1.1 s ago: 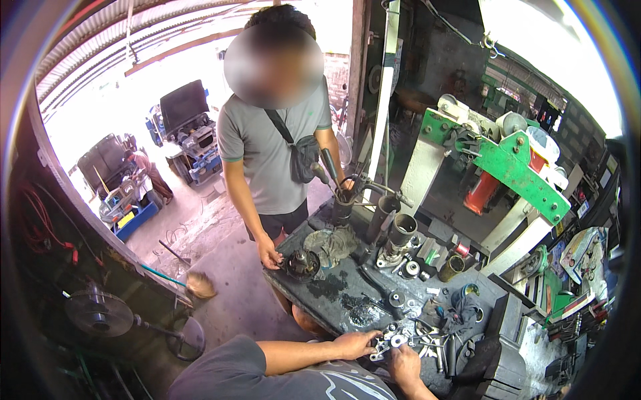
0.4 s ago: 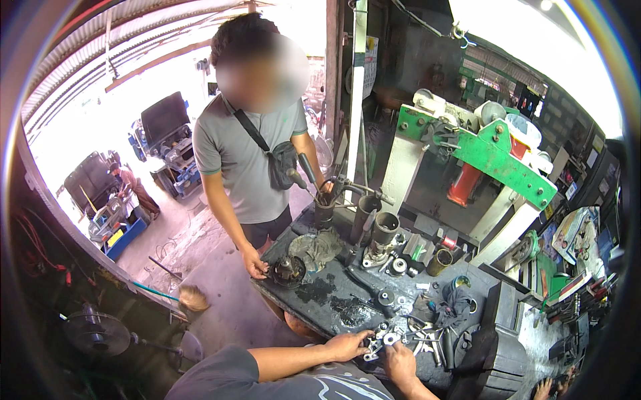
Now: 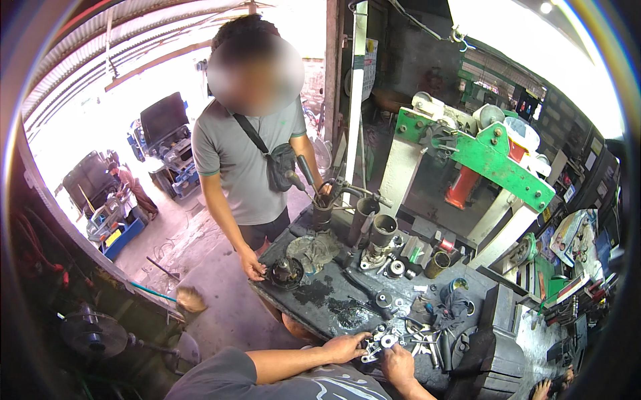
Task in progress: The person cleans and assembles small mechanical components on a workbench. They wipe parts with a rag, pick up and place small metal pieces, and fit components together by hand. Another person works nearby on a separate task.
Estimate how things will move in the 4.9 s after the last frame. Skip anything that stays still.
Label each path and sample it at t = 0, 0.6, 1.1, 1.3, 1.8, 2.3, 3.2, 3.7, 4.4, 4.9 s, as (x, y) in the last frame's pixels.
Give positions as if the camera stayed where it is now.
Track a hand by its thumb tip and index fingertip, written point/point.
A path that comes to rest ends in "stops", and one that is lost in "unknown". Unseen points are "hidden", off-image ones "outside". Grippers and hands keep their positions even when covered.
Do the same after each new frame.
left hand: (365, 352)/(370, 333) (366, 353)/(370, 334) (366, 353)/(370, 335) (366, 353)/(371, 335) (366, 353)/(370, 334) (366, 353)/(371, 334) (362, 354)/(366, 335) (363, 340)/(366, 328) (370, 335)/(371, 328) (376, 334)/(377, 329)
right hand: (382, 356)/(386, 355) (380, 357)/(386, 356) (383, 356)/(387, 356) (381, 357)/(387, 358) (382, 356)/(386, 356) (381, 357)/(386, 357) (381, 359)/(383, 358) (401, 355)/(405, 349) (393, 355)/(396, 353) (395, 356)/(398, 351)

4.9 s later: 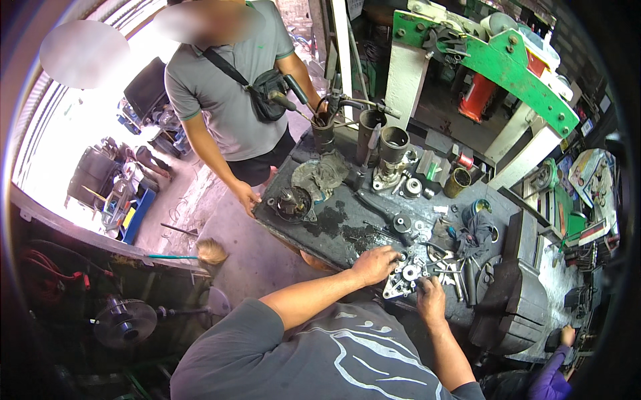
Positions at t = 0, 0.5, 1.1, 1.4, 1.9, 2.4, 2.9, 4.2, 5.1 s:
silver alternator housing: (407, 275) (408, 274) (401, 276) (399, 275) (398, 275) (395, 274) (397, 274) (432, 293) (432, 293)
blue-gray rag: (477, 232) (477, 232) (477, 232) (477, 232) (477, 232) (477, 232) (477, 232) (460, 265) (484, 259)
left hand: (397, 265)/(397, 257) (395, 265)/(398, 255) (389, 279)/(386, 272) (390, 277)/(386, 270) (403, 261)/(403, 253) (402, 259)/(403, 253) (400, 258)/(405, 249) (457, 295)/(466, 228) (419, 276)/(427, 267)
right hand: (418, 288)/(421, 283) (418, 288)/(423, 282) (417, 284)/(424, 267) (417, 274)/(423, 267) (415, 267)/(424, 269) (415, 267)/(421, 266) (454, 243)/(471, 235) (439, 271)/(449, 249) (514, 244)/(517, 238)

